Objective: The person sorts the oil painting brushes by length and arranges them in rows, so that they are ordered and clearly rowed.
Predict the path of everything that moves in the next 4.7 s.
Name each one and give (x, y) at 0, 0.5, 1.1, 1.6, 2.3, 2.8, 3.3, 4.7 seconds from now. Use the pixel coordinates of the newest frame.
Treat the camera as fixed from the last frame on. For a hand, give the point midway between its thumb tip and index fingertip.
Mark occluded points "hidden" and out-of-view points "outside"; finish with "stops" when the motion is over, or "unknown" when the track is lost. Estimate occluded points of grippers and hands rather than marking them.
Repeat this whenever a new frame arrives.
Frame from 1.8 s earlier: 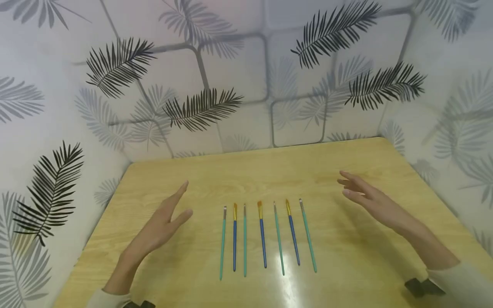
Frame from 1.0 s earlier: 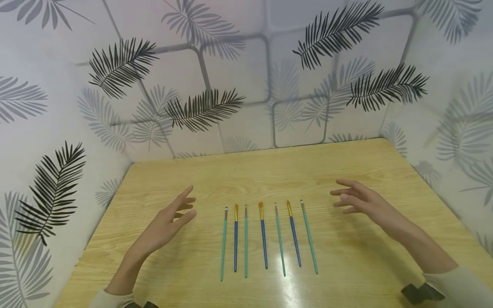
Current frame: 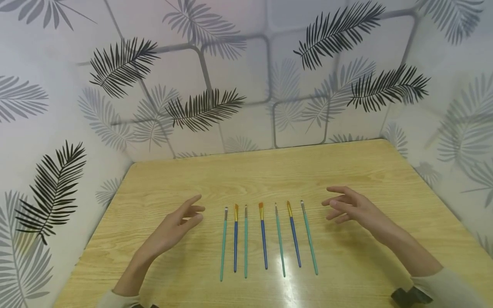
left hand: (208, 201) (212, 204) (217, 208) (221, 209) (225, 212) (229, 213) (232, 214) (236, 218)
right hand: (323, 192) (320, 195) (313, 202) (307, 208) (302, 210) (300, 211) (297, 212) (293, 214)

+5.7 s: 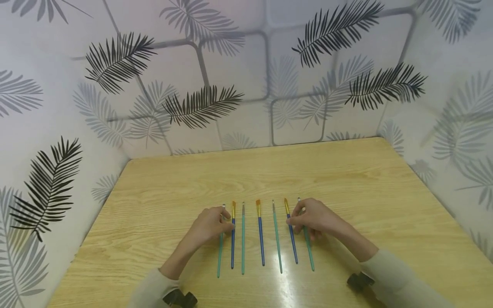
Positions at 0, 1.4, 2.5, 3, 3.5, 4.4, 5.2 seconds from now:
blue paintbrush with gold ferrule: (233, 234) (235, 235) (235, 236) (233, 231) (230, 225) (230, 215) (231, 207)
blue paintbrush with gold ferrule: (291, 230) (291, 231) (292, 229) (291, 228) (291, 220) (290, 209) (285, 200)
left hand: (236, 218) (238, 218) (235, 222) (234, 221) (234, 209) (233, 201) (234, 193)
right hand: (288, 216) (288, 222) (291, 220) (289, 219) (287, 209) (287, 200) (283, 193)

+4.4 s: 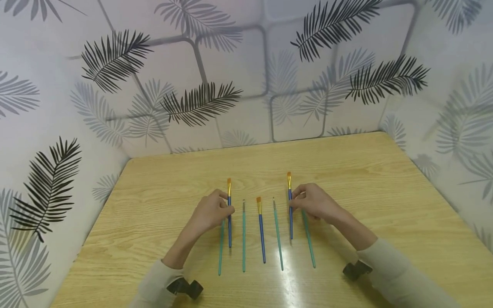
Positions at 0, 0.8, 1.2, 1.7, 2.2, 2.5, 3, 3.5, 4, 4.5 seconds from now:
blue paintbrush with gold ferrule: (230, 213) (230, 205) (231, 200) (231, 196) (230, 190) (230, 188) (229, 184) (229, 179) (229, 177) (232, 175)
blue paintbrush with gold ferrule: (290, 206) (285, 197) (281, 194) (275, 190) (272, 186) (272, 184) (271, 182) (270, 178) (270, 176) (267, 174)
left hand: (233, 199) (233, 191) (234, 189) (234, 187) (234, 182) (233, 180) (232, 175) (232, 171) stops
right hand: (287, 197) (283, 190) (279, 186) (272, 183) (270, 180) (270, 178) (270, 175) (269, 173) (268, 171) (266, 169)

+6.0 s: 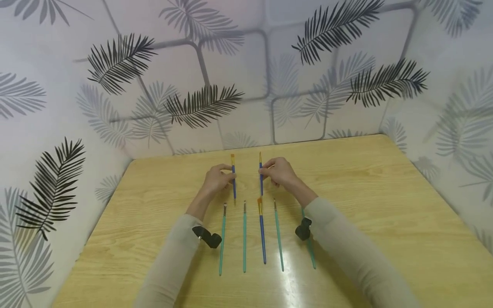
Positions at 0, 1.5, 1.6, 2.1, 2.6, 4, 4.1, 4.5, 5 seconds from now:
blue paintbrush with gold ferrule: (261, 174) (255, 176) stops
right hand: (261, 169) (254, 172) (253, 172) (252, 173) (252, 173) (254, 168) stops

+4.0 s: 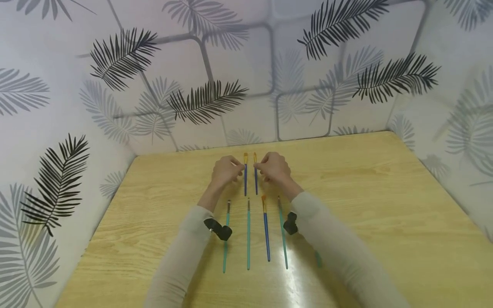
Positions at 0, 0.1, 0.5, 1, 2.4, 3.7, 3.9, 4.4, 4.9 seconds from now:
left hand: (244, 166) (244, 165) (244, 165) (244, 166) (240, 172) (241, 185) (242, 187) (244, 191) (244, 196)
right hand: (258, 166) (259, 165) (260, 166) (259, 164) (261, 170) (269, 180) (269, 182) (269, 186) (268, 189)

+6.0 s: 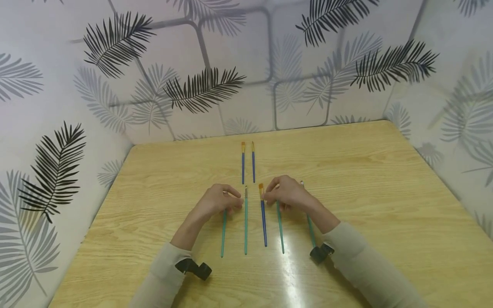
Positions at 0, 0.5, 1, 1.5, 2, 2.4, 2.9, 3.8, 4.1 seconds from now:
right hand: (264, 193) (263, 198) (262, 200) (265, 207) (263, 211) (262, 212) (261, 213) (262, 209) (262, 204)

